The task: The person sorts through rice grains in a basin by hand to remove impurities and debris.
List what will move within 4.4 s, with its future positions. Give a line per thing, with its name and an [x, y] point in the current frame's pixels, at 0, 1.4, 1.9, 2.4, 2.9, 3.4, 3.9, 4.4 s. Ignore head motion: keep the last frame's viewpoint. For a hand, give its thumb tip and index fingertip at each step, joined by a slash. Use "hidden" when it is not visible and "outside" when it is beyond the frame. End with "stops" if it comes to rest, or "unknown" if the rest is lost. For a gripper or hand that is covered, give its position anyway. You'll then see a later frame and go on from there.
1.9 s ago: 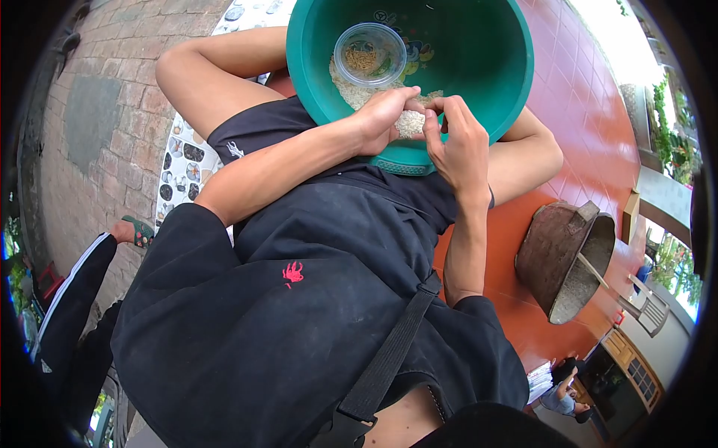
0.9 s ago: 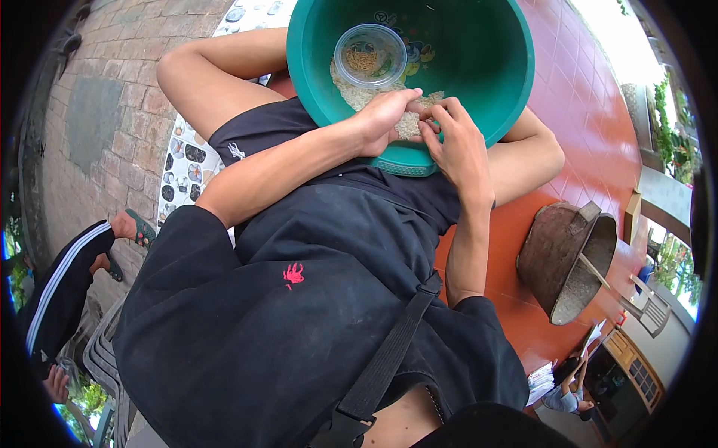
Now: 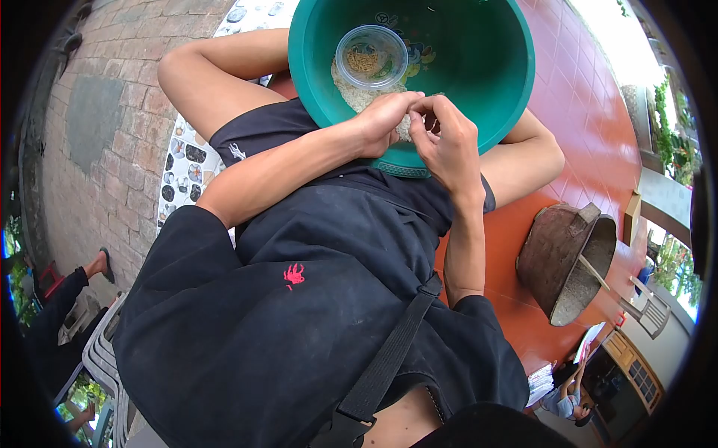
left hand: [420, 94]/[432, 112] [420, 93]/[433, 114] [420, 93]/[430, 109] [420, 92]/[427, 107] [410, 96]/[420, 103] [422, 108]/[411, 99] [432, 140]/[429, 117] [419, 96]/[437, 114]
right hand: [415, 116]/[419, 109] [424, 127]/[428, 115] [418, 123]/[427, 115] [433, 121]/[432, 114] [435, 126]/[428, 102] [380, 130]/[392, 102] [384, 131]/[386, 127] [433, 81]/[432, 92]

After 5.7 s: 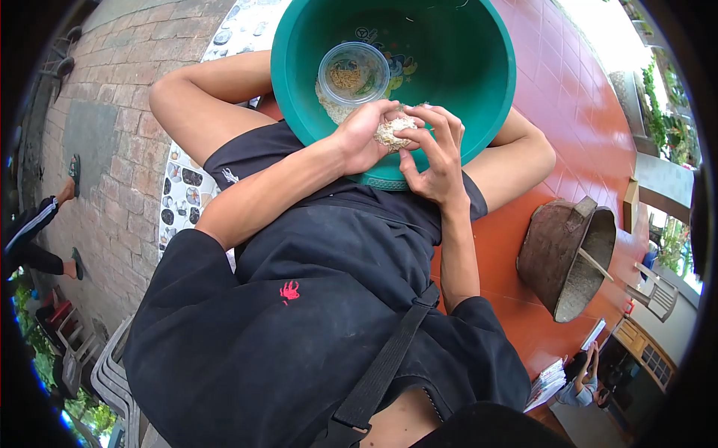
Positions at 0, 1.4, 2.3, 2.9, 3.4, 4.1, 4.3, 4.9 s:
right hand: [407, 152]/[402, 137] [421, 126]/[424, 124] [406, 132]/[410, 122] [395, 150]/[398, 140] [408, 140]/[411, 134] [419, 137]/[421, 133] [418, 137]/[419, 135] [408, 120]/[407, 118]

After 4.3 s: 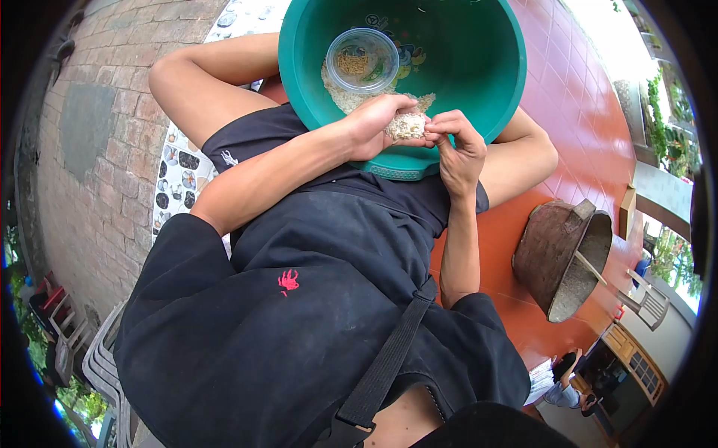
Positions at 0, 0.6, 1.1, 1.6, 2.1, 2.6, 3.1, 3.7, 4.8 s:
handful of white rice grains: [406, 127] [403, 127] [391, 131] [392, 131] [397, 125] stops
left hand: [412, 98]/[421, 113] [413, 100]/[425, 109] [407, 83]/[422, 98] [411, 88]/[426, 98] [402, 88]/[417, 104] [405, 91]/[417, 109] [406, 91]/[423, 113] [406, 92]/[424, 116] [411, 92]/[429, 103]
right hand: [426, 128]/[427, 126] [417, 110]/[416, 108] [380, 68]/[380, 70] [387, 70]/[381, 64] [405, 128]/[408, 115] [404, 140]/[409, 129] [418, 131]/[419, 125] [436, 126]/[430, 115] [409, 86]/[406, 77]

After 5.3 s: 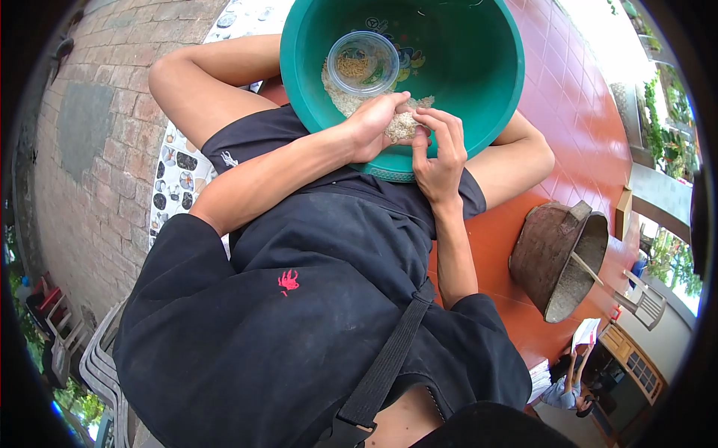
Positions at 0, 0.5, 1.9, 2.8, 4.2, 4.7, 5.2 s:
right hand: [423, 126]/[421, 116] [407, 135]/[415, 119] [435, 98]/[423, 103] [428, 116]/[430, 106] [433, 120]/[432, 117] [437, 113]/[435, 116] [420, 119]/[425, 120]

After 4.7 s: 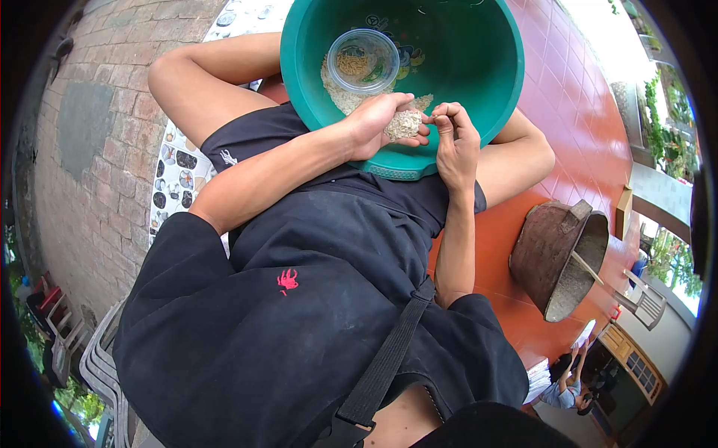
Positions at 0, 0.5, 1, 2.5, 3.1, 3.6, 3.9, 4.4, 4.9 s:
left hand: [408, 96]/[425, 115] [408, 95]/[422, 109] [410, 95]/[425, 93] [405, 89]/[412, 106] [407, 92]/[422, 115] [407, 89]/[423, 98] stops
right hand: [437, 111]/[435, 114] [420, 117]/[425, 118] [404, 87]/[407, 76] [400, 132]/[403, 126] [463, 121]/[455, 120] [393, 88]/[396, 87] [396, 73]/[395, 61] [388, 133]/[394, 119] [389, 130]/[396, 120]

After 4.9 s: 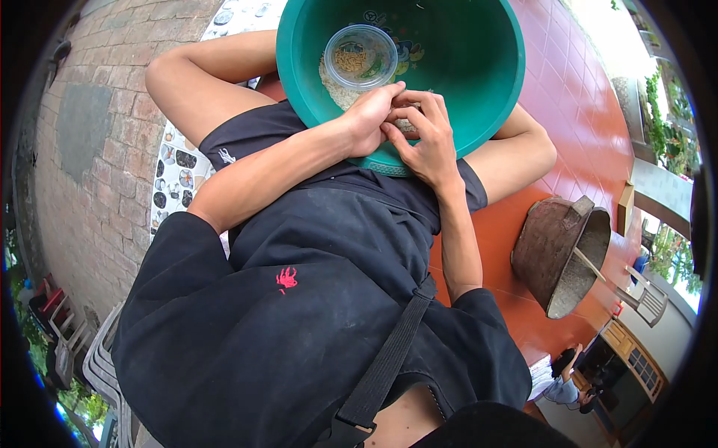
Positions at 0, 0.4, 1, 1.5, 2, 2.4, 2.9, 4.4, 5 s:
right hand: [388, 127]/[395, 116] [393, 123]/[399, 115] [391, 130]/[393, 115] [393, 128]/[394, 118] [414, 87]/[418, 83] [407, 114]/[408, 102] [402, 132]/[401, 120] [420, 131]/[416, 120] [419, 124]/[422, 121]

